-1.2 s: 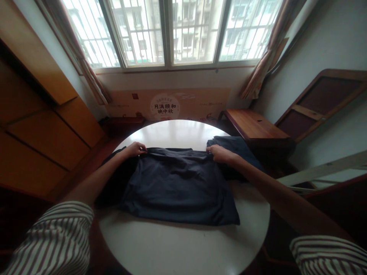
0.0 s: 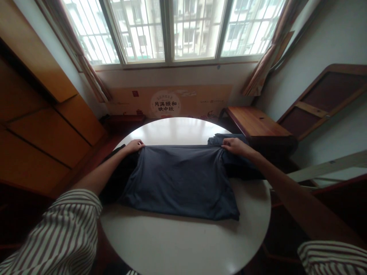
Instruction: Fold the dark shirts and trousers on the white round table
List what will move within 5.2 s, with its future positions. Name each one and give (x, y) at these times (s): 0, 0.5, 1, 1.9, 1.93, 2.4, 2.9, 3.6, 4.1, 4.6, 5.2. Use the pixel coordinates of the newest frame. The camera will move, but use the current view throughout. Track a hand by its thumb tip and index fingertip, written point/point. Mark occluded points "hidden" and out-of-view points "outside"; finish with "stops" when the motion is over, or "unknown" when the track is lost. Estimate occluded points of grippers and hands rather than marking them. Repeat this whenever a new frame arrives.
grey-blue shirt: (180, 181) (179, 181) (176, 159) (176, 159) (176, 159) (172, 162) (176, 161) (187, 156) (192, 160) stops
left hand: (147, 146)/(143, 147) (172, 153)/(169, 151) (165, 138)/(161, 136) (158, 160)/(153, 157) (158, 159)/(153, 154) (135, 163)/(136, 155) unknown
right hand: (223, 146)/(223, 148) (198, 153)/(197, 146) (190, 147)/(190, 142) (209, 175)/(201, 172) (209, 175)/(201, 172) (212, 176)/(205, 173) (143, 191)/(142, 182) (174, 158)/(169, 154) (204, 168)/(210, 163) (208, 171)/(210, 168) (217, 177)/(216, 178)

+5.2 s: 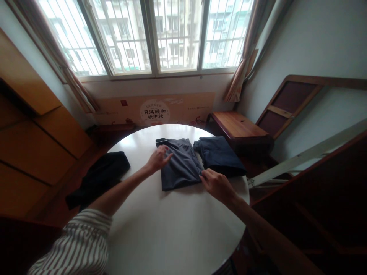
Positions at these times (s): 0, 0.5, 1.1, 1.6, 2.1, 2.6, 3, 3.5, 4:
grey-blue shirt: (180, 164) (177, 165) (173, 187) (174, 188) (175, 193) (175, 193) (174, 186) (173, 187) (174, 190)
left hand: (172, 157)/(169, 150) (163, 190)/(168, 188) (192, 234)/(187, 218) (200, 228)/(194, 224) (149, 229)/(142, 230) (152, 235)/(144, 237) (199, 236)/(188, 220) (196, 225)/(194, 226) (162, 222)/(167, 221)
right hand: (201, 178)/(201, 178) (201, 190)/(193, 185) (185, 167)/(188, 164) (187, 159)/(185, 159) (152, 159)/(154, 156) (157, 151)/(158, 150) (185, 166)/(189, 164) (187, 157)/(184, 157) (194, 183)/(183, 183)

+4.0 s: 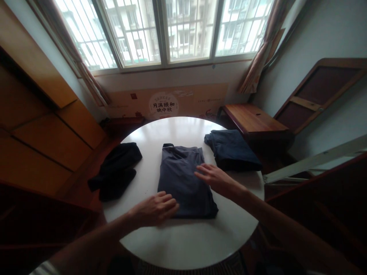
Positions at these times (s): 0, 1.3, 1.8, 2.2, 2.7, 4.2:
grey-blue shirt: (185, 181) (187, 173) (188, 175) (185, 174) (187, 176) (186, 172)
left hand: (173, 209)/(178, 209) (168, 143)/(167, 146) (180, 208)/(181, 194) (167, 203)/(173, 199) (169, 206)/(172, 200) (216, 201)/(211, 199)
right hand: (205, 175)/(194, 175) (192, 145)/(194, 147) (194, 156)/(197, 147) (211, 187)/(202, 185) (202, 172)/(200, 172) (197, 140)/(196, 140)

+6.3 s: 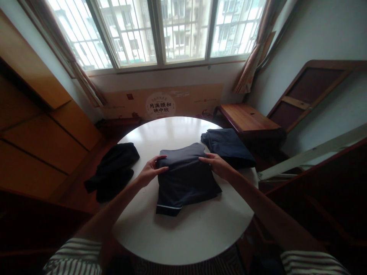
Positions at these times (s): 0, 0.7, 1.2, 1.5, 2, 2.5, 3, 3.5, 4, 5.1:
grey-blue shirt: (185, 177) (184, 181) (183, 184) (183, 180) (182, 162) (182, 171) (182, 172) (181, 171) (173, 167) (187, 180)
left hand: (169, 168)/(167, 157) (168, 179)/(166, 165) (166, 192)/(167, 168) (161, 178)/(163, 164) (164, 183)/(165, 178) (162, 163)/(157, 159) (175, 161)/(176, 157) (155, 170)/(170, 169) (163, 158)/(167, 159) (190, 163)/(194, 155)
right hand: (198, 159)/(197, 157) (195, 167)/(195, 155) (197, 172)/(197, 159) (201, 168)/(203, 149) (204, 176)/(206, 173) (201, 160)/(199, 156) (180, 168)/(180, 157) (183, 190)/(178, 169) (185, 166)/(180, 166) (187, 236)/(180, 197)

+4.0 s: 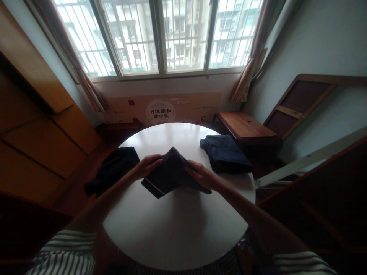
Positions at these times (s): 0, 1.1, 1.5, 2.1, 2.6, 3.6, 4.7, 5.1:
grey-blue shirt: (173, 171) (186, 184) (186, 186) (181, 187) (176, 186) (182, 171) (183, 175) (183, 169)
left hand: (163, 162)/(167, 163) (189, 167)/(193, 160) (190, 153)/(189, 148) (181, 158)/(182, 163) (183, 174)/(183, 169) (173, 196)/(171, 177) (177, 166)/(178, 168) (178, 151)/(175, 153)
right hand: (184, 170)/(179, 170) (185, 241)/(179, 201) (188, 259)/(180, 211) (185, 166)/(181, 167) (191, 161)/(192, 160) (186, 158)/(195, 147) (186, 156)/(187, 158) (170, 199)/(174, 194)

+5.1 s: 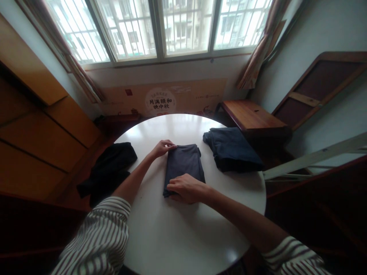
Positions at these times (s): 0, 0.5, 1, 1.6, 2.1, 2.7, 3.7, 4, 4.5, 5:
grey-blue shirt: (184, 168) (185, 170) (185, 175) (186, 176) (187, 172) (188, 176) (236, 146) stops
black garment: (110, 170) (110, 170) (110, 170) (110, 170) (110, 170) (110, 170) (110, 170) (110, 170) (112, 172) (173, 174)
left hand: (178, 147)/(176, 148) (180, 145)/(178, 144) (168, 197)/(163, 193) (180, 205)/(176, 196) (200, 210)/(203, 204) (177, 165)/(174, 158) (237, 156)/(237, 164) (203, 180)/(203, 178) (125, 160)/(125, 157) (165, 140)/(165, 140)
right hand: (170, 202)/(174, 196) (173, 181)/(182, 185) (175, 150)/(174, 149) (179, 142)/(180, 142) (194, 147)/(193, 146) (183, 154)/(186, 150) (232, 127)/(239, 121) (218, 141)/(215, 136) (183, 172)/(183, 176) (191, 168)/(192, 151)

